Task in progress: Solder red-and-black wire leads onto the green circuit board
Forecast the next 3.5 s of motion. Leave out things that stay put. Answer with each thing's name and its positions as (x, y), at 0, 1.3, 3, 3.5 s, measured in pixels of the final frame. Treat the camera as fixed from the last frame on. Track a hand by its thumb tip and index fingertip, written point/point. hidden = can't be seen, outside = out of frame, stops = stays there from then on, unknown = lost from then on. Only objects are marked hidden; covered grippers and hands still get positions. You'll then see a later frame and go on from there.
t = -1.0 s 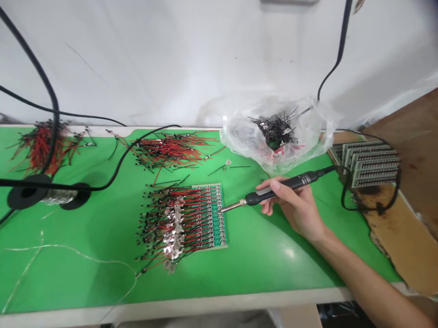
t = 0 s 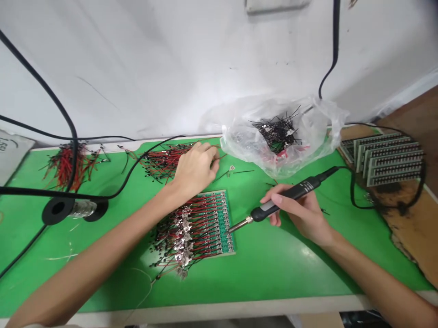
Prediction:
black soldering iron: (282, 199) (274, 196) (280, 204) (279, 204)
red-and-black wire lead: hidden (199, 186) hidden (210, 213)
left hand: (216, 160)/(217, 161) (200, 182)/(198, 182) unknown
right hand: (271, 197)/(264, 204) (268, 193)/(258, 192) (275, 203)/(266, 200) (274, 203)/(266, 199)

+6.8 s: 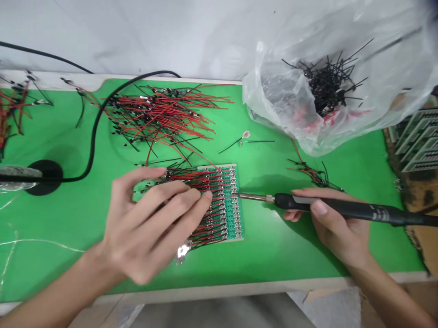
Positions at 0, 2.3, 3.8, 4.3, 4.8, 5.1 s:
right hand: (311, 203)/(297, 191) (306, 209)/(300, 194) (307, 213)/(298, 197) unknown

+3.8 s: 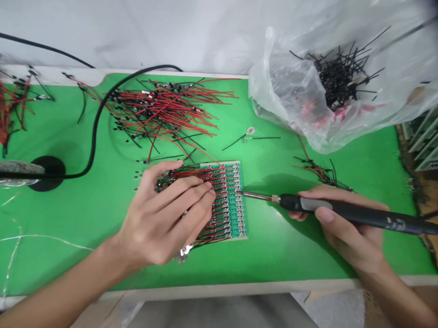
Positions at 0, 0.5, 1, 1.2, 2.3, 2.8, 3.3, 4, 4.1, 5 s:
black soldering iron: (327, 209) (327, 209) (327, 208) (327, 209) (337, 211) (338, 208) (339, 206) (348, 202) (348, 204) (338, 197)
red-and-black wire lead: hidden hidden hidden hidden hidden hidden hidden (208, 144) (207, 146) (211, 167)
left hand: (207, 204)/(213, 198) (208, 204)/(215, 197) (206, 205)/(214, 199) (207, 206)/(215, 199) (208, 205)/(216, 200) (203, 208)/(219, 196) (210, 216)/(220, 201) (199, 162)/(210, 148) (201, 156)/(211, 147) (177, 179)/(202, 171)

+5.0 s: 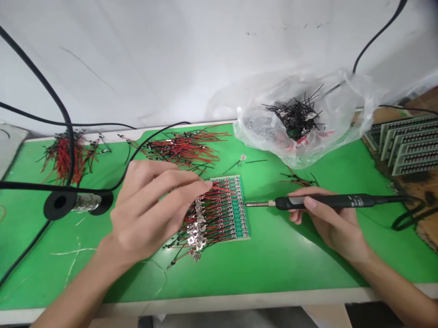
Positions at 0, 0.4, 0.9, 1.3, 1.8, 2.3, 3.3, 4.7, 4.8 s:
red-and-black wire lead: (213, 185) (224, 203) stops
left hand: (194, 193)/(208, 187) (211, 211)/(224, 205) (215, 209)/(222, 205) (217, 216)/(223, 207) stops

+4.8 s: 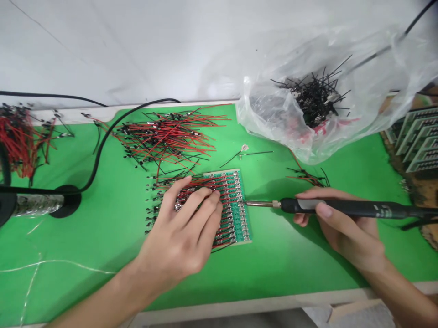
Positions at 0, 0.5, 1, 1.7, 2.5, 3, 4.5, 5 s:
black soldering iron: (322, 207) (335, 208) (337, 212) (336, 215) (329, 212) (329, 210) (319, 221) (321, 222)
red-and-black wire lead: hidden hidden hidden (163, 141) (172, 149) (176, 178) (319, 174) (314, 171)
left hand: (214, 218)/(222, 208) (218, 223)/(223, 206) (205, 215)/(218, 201) (159, 139)/(161, 133) (175, 149)/(170, 148) (179, 181)/(177, 176) (362, 183)/(352, 168) (317, 209)/(313, 197)
right hand: (316, 206)/(301, 196) (329, 206)/(314, 195) (331, 209)/(314, 199) (326, 213)/(310, 204) (321, 210)/(306, 203) (323, 208)/(307, 201) (305, 215)/(281, 212) (302, 222)/(292, 227)

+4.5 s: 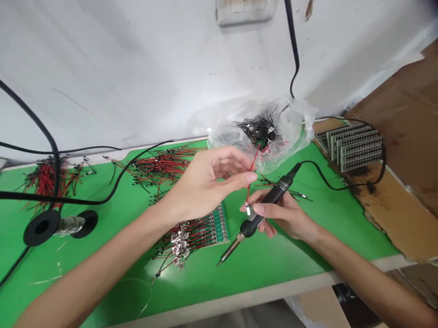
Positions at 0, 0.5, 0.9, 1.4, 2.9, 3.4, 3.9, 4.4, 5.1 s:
black soldering iron: (263, 210) (265, 211) (267, 213) (268, 209) (268, 206) (275, 202) (273, 205) stops
red-and-black wire lead: (250, 179) (254, 178) (255, 180) (247, 178) (259, 176) (191, 198) (198, 216) stops
left hand: (258, 179)/(255, 173) (254, 200)/(256, 194) (259, 210)/(255, 203) (265, 204)/(255, 201) (272, 185)/(263, 181) (178, 207)/(191, 199) (188, 224)/(197, 217) (190, 227)/(197, 220) (192, 227)/(199, 219)
right hand: (252, 206)/(243, 209) (253, 212)/(250, 218) (255, 214)/(249, 220) (256, 208)/(250, 216) (253, 205)/(248, 209) (268, 199)/(259, 199) (270, 203)/(261, 201) stops

